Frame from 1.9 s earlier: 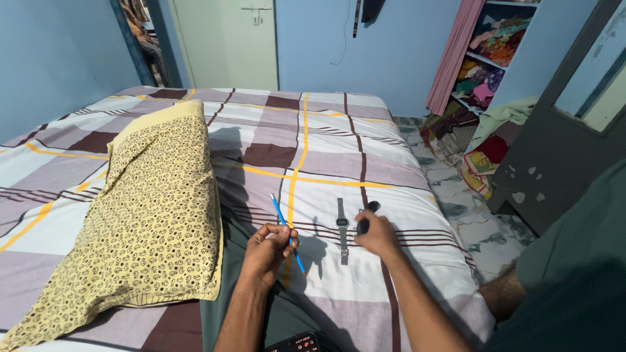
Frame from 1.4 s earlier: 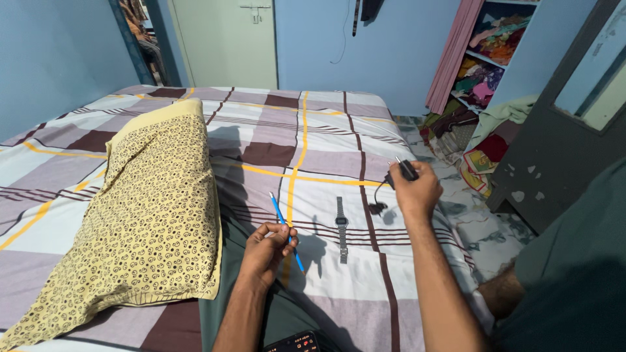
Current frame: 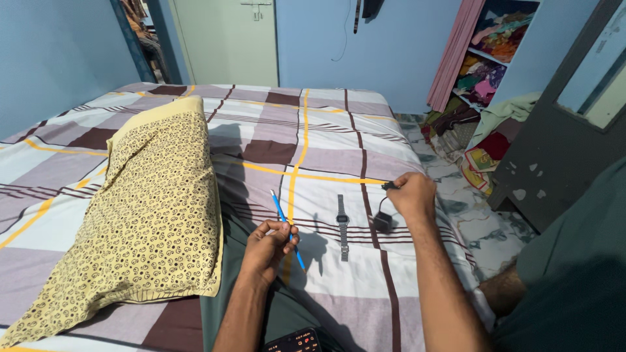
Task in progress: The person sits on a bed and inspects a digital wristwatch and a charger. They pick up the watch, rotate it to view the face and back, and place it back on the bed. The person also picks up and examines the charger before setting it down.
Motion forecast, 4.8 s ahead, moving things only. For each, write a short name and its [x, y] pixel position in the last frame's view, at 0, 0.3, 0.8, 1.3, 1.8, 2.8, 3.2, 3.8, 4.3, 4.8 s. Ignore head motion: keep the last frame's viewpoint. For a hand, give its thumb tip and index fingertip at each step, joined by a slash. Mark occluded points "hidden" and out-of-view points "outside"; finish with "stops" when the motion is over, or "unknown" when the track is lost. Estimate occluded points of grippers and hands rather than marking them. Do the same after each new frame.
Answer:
black charger with bundled cable: [383, 217] [391, 246] [378, 234] [377, 211] [416, 160] [383, 207] [378, 199] [385, 217] [375, 254] [367, 224]
right hand: [391, 190]/[397, 184] [392, 187]/[403, 182] [376, 222]/[388, 208] [373, 225]/[380, 208] [406, 158]/[416, 162] [390, 200]/[402, 190] [375, 236]/[371, 221] [395, 177]/[403, 176] [389, 188]/[398, 198] [357, 239]/[366, 219]

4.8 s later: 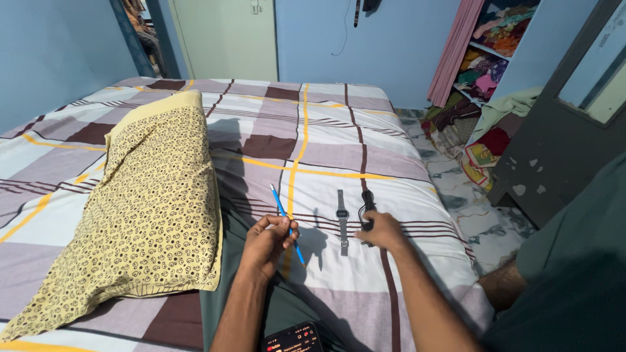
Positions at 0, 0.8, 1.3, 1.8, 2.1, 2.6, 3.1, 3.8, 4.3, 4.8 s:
black charger with bundled cable: [368, 220] [374, 202] [397, 179] [387, 187] [386, 191] [379, 178] [377, 177] [382, 174] [382, 210] [375, 208]
right hand: [358, 234]/[366, 215] [369, 209]/[378, 199] [384, 175]/[398, 178] [385, 171]/[396, 172] [383, 174]/[390, 178] [390, 166]/[385, 167] [386, 169]/[383, 162] [388, 156]/[377, 172] [378, 191]/[384, 210] [370, 214]/[378, 206]

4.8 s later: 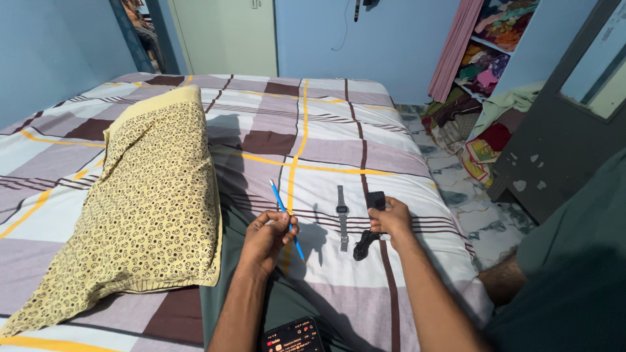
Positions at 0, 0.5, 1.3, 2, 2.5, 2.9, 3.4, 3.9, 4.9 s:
right hand: [370, 210]/[378, 202] [371, 220]/[378, 200] [350, 245]/[365, 217] [351, 244]/[375, 216] [356, 238]/[377, 217] [355, 239]/[377, 217] [358, 238]/[375, 219] [366, 212]/[368, 204] [379, 196]/[378, 188]

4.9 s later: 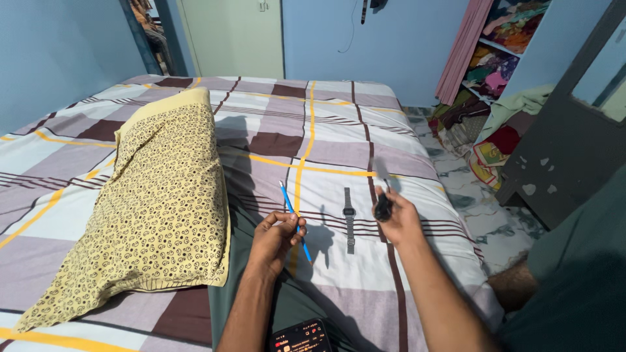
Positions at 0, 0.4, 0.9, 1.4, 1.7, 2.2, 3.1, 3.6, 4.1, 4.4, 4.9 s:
black charger with bundled cable: [382, 200] [391, 221] [330, 216] [326, 254] [335, 215] [361, 209] [321, 208] [324, 214] [400, 201] [422, 221] [389, 177]
right hand: [386, 198]/[385, 190] [394, 207]/[383, 205] [342, 232]/[342, 218] [334, 240]/[330, 221] [346, 212]/[344, 195] [380, 209]/[372, 213] [334, 240]/[331, 227] [330, 225]/[327, 213] [396, 215]/[389, 215] [397, 216]/[387, 216] [370, 191]/[372, 178]

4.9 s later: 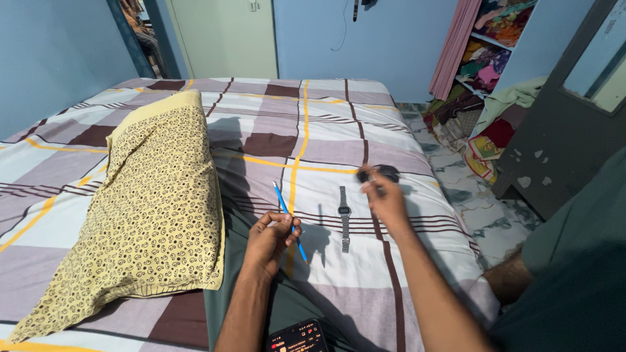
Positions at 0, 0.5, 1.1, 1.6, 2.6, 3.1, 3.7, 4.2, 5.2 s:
black charger with bundled cable: [381, 174] [336, 210] [320, 227] stops
digital wristwatch with metal band: [344, 211] [344, 211] [344, 211] [337, 202] [348, 128] [343, 116] [345, 116] [346, 115] [357, 128]
right hand: [364, 189]/[365, 176] [330, 238]/[328, 229] [328, 246]/[324, 245] [338, 222]/[352, 213] [346, 159]/[343, 152] [343, 149]/[338, 139] [345, 150]/[340, 139] [346, 150]/[342, 138] [347, 152]/[346, 140]

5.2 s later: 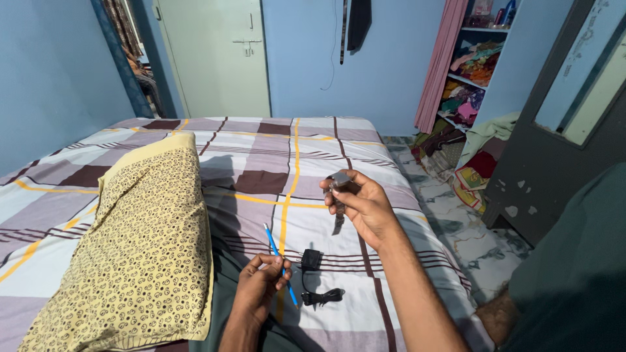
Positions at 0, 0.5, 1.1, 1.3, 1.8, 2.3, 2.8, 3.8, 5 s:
right hand: [336, 191]/[334, 180] [331, 190]/[328, 181] [334, 183]/[336, 178] [335, 181]/[336, 181] [355, 174]/[343, 179] [340, 181]/[345, 180] [350, 173]/[345, 182] [339, 184]/[340, 177] [342, 196]/[346, 165]

